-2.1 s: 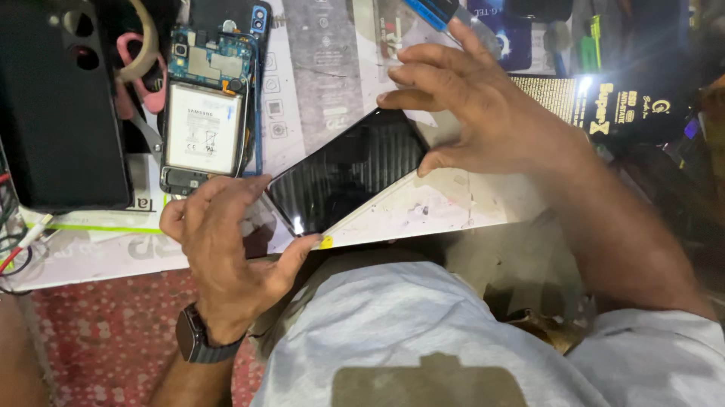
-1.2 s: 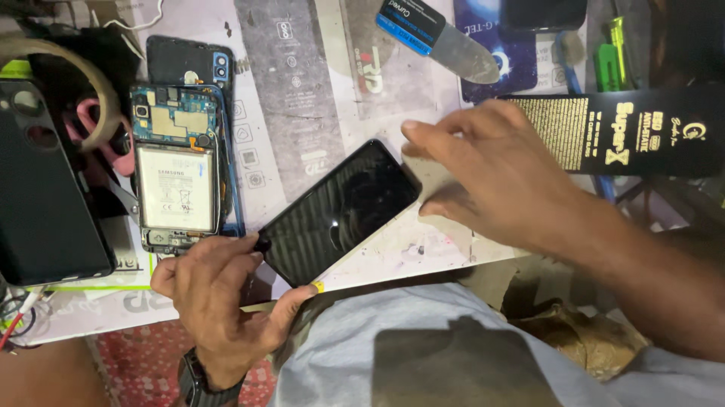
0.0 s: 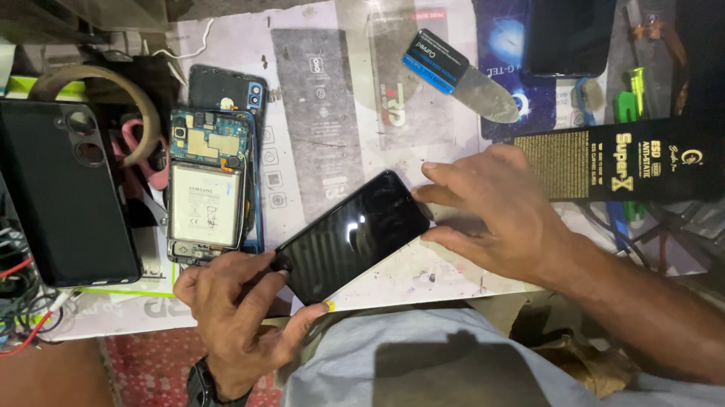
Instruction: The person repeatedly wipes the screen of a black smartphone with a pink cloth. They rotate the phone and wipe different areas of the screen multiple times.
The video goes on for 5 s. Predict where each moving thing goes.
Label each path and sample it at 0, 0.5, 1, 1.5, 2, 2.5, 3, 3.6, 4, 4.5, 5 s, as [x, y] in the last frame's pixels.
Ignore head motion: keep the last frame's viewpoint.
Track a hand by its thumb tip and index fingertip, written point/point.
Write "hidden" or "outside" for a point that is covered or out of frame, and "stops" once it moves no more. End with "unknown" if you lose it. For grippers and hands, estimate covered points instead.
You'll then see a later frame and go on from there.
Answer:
black smartphone: [351, 237] [348, 235] [329, 243] [321, 252] [320, 250] [311, 258] [341, 240] [351, 247] stops
left hand: [326, 309]/[280, 277] [318, 307]/[281, 275] [308, 310]/[251, 267] [309, 314]/[246, 266] [309, 311]/[247, 268] [306, 311]/[246, 272] [311, 305]/[258, 265] [318, 311]/[262, 271] stops
right hand: [431, 239]/[433, 169] [432, 241]/[422, 160] [378, 280]/[329, 202] [359, 286]/[311, 201] [359, 282]/[309, 206] [388, 277]/[351, 191] [433, 262]/[421, 187] [437, 257]/[432, 187] [428, 273]/[430, 210] [423, 276]/[424, 212] [417, 273]/[420, 210]

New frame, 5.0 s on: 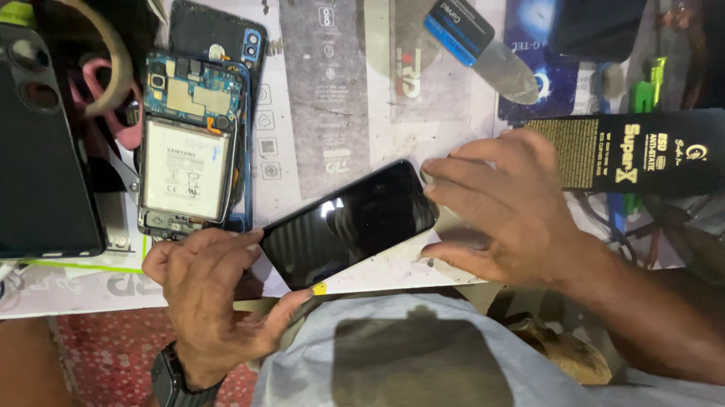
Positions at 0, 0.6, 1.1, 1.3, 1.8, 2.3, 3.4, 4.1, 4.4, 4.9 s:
left hand: [312, 294]/[255, 249] [304, 293]/[258, 240] [308, 295]/[265, 246] [313, 294]/[274, 257] stops
right hand: [421, 255]/[430, 188] [391, 318]/[376, 248] [375, 285]/[363, 219] [432, 257]/[438, 198] [435, 269]/[446, 207] [433, 275]/[439, 205] [425, 285]/[415, 201] [423, 282]/[426, 204] [424, 285]/[428, 205] [444, 288]/[441, 206]

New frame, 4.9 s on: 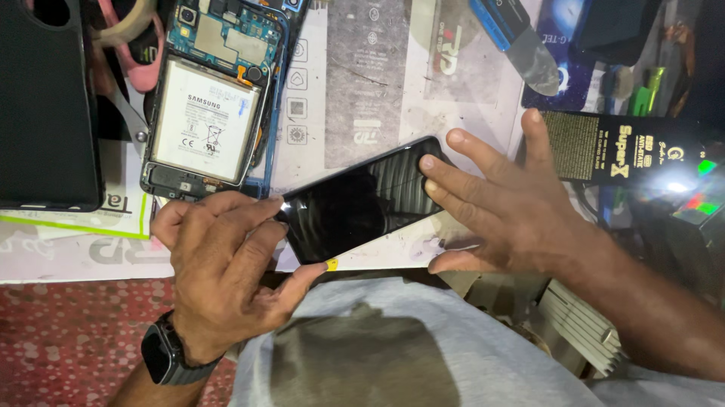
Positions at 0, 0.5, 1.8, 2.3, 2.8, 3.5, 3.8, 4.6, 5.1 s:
right hand: [439, 270]/[439, 191] [431, 263]/[436, 194] [415, 269]/[425, 185] [390, 269]/[425, 146] [378, 274]/[413, 149] [369, 279]/[409, 151] [369, 277]/[411, 148] [364, 286]/[399, 156] [356, 285]/[399, 154]

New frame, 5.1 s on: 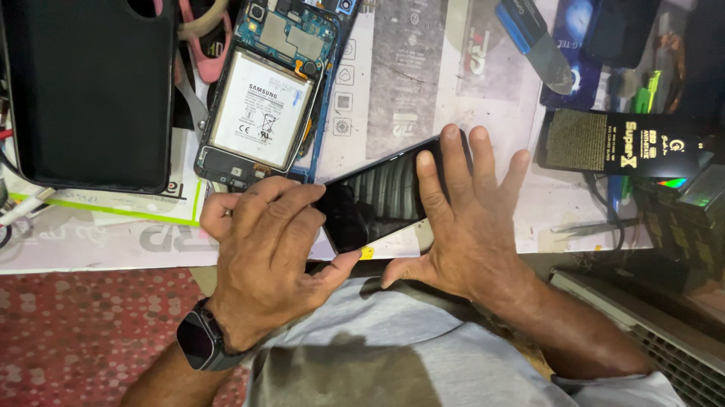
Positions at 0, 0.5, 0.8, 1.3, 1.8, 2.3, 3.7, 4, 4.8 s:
black smartphone: [397, 191] [408, 190] stops
left hand: [355, 252]/[319, 219] [367, 253]/[331, 217] [371, 257]/[338, 215] [372, 255]/[337, 218] [371, 254]/[338, 215] [372, 256]/[339, 214] [370, 250]/[336, 214] [372, 250]/[338, 213] [367, 254]/[335, 214]
right hand: [381, 278]/[428, 152] [394, 275]/[437, 153] [394, 276]/[443, 155] [385, 283]/[438, 155] [380, 287]/[434, 158] [378, 290]/[427, 161] [400, 280]/[452, 155] [379, 305]/[428, 175] [352, 321]/[385, 183]

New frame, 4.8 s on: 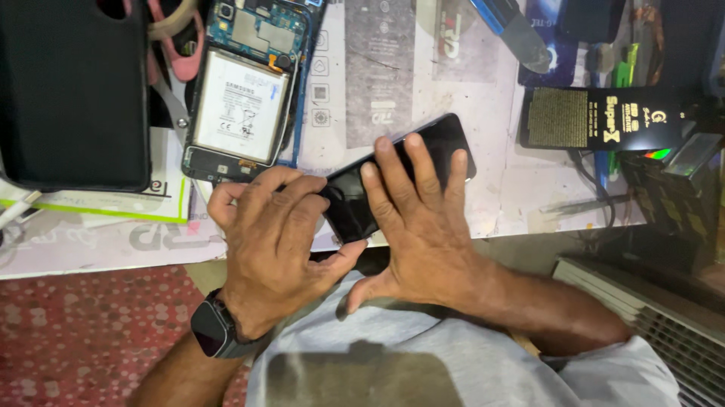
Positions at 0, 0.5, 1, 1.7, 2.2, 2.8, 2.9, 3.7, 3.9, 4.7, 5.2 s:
left hand: [357, 241]/[321, 203] [358, 245]/[324, 205] [359, 243]/[321, 200] [360, 244]/[322, 195] [358, 247]/[320, 198] [358, 247]/[322, 197] [360, 246]/[318, 189] [356, 250]/[307, 189] [359, 250]/[305, 189] [357, 247]/[284, 183] [358, 246]/[286, 182]
right hand: [349, 310]/[372, 171] [346, 297]/[378, 157] [358, 275]/[401, 137] [347, 290]/[385, 154] [344, 294]/[376, 159] [343, 317]/[359, 183] [344, 308]/[366, 176] [344, 302]/[341, 191] [335, 301]/[342, 184] [339, 288]/[333, 191] [342, 296]/[322, 195]

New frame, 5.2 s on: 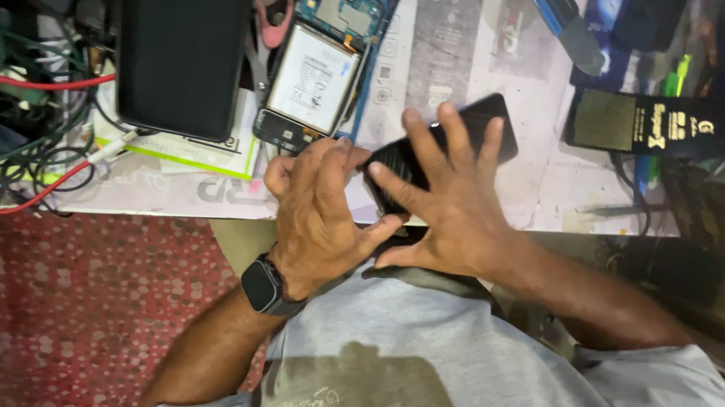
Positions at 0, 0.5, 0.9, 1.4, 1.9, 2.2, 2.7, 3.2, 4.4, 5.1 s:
left hand: [396, 221]/[346, 147] [388, 221]/[355, 153] [388, 219]/[355, 152] [386, 222]/[352, 153] [388, 220]/[351, 153] [384, 216]/[352, 151] [383, 219]/[356, 148] [387, 220]/[357, 148] [386, 216]/[358, 149] [386, 216]/[363, 157]
right hand: [376, 268]/[371, 168] [406, 262]/[415, 159] [398, 304]/[381, 206] [410, 295]/[394, 202] [401, 298]/[378, 201] [398, 300]/[378, 207] [394, 310]/[389, 206] [414, 294]/[413, 190] [406, 296]/[399, 204] [480, 262]/[470, 238]

